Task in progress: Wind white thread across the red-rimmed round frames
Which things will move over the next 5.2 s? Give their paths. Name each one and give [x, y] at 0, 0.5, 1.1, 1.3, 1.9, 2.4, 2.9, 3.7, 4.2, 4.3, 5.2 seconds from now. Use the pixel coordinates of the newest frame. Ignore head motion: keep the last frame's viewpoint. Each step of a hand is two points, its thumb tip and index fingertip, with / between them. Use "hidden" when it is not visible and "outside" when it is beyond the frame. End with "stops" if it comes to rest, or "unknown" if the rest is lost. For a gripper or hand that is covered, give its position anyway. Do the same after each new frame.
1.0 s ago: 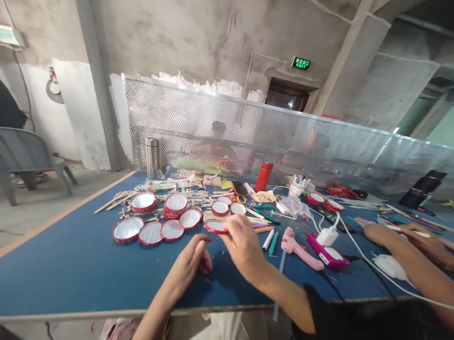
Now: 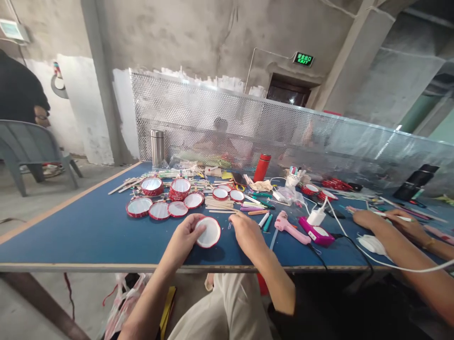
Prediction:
red-rimmed round frame: [208, 232] [210, 243] [210, 252] [207, 249] [203, 244] [203, 248] [207, 253] [207, 258] [206, 262] [205, 256] [211, 254]
small pale elastic band: [230, 226] [224, 224] [215, 222] [208, 226] hidden hidden hidden hidden hidden hidden hidden
left hand: [208, 223]/[207, 218] [212, 230]/[209, 232] [213, 233]/[213, 224] [210, 231]/[211, 224] [205, 227]/[205, 230] [208, 232]/[207, 234] [210, 236]/[210, 238] [212, 242]/[210, 242] [213, 243]/[205, 246] [211, 239]/[206, 241] [215, 234]/[207, 245]
right hand: [236, 223]/[230, 227] [228, 224]/[232, 224] [219, 221]/[218, 224] [211, 225]/[212, 226] [214, 228]/[211, 229] [210, 231]/[206, 232] [215, 228]/[211, 234] [213, 230]/[212, 237] [214, 228]/[215, 237] [212, 232]/[213, 240] [224, 229]/[223, 234]

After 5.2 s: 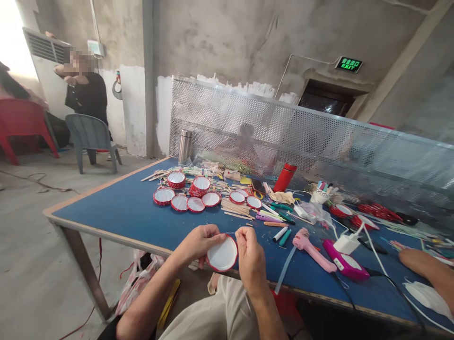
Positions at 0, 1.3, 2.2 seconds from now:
red-rimmed round frame: [222, 253] [223, 242] [223, 241]
left hand: [228, 235]/[219, 244] [215, 235]/[213, 246] [214, 234]/[213, 243]
right hand: [238, 232]/[236, 236] [217, 261]/[212, 265] [224, 261]/[221, 261]

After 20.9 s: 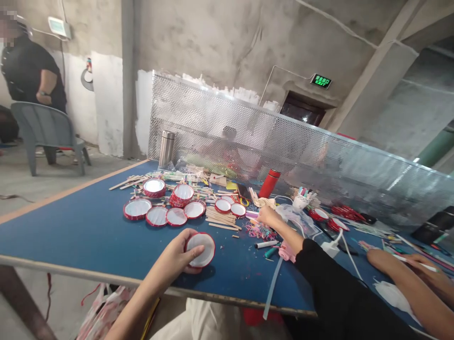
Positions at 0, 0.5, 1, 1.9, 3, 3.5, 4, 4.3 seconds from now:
red-rimmed round frame: [199, 250] [202, 258] [202, 267] [202, 272] [199, 299] [194, 301] [200, 286] [202, 289]
small blue elastic band: hidden hidden hidden hidden [208, 267] [211, 272] [218, 281] hidden
left hand: [210, 244]/[202, 240] [205, 243]/[205, 244] [204, 247]/[204, 252] [207, 251]/[205, 255] [207, 275]/[208, 268] [209, 276]/[206, 278] [204, 263]/[205, 267] [202, 265]/[204, 269]
right hand: [256, 216]/[259, 213] [260, 217]/[262, 216] [258, 212]/[260, 210] [263, 225]/[263, 225] [213, 254]/[213, 255] [219, 261]/[218, 257] [222, 282]/[219, 291] [217, 286]/[211, 293]

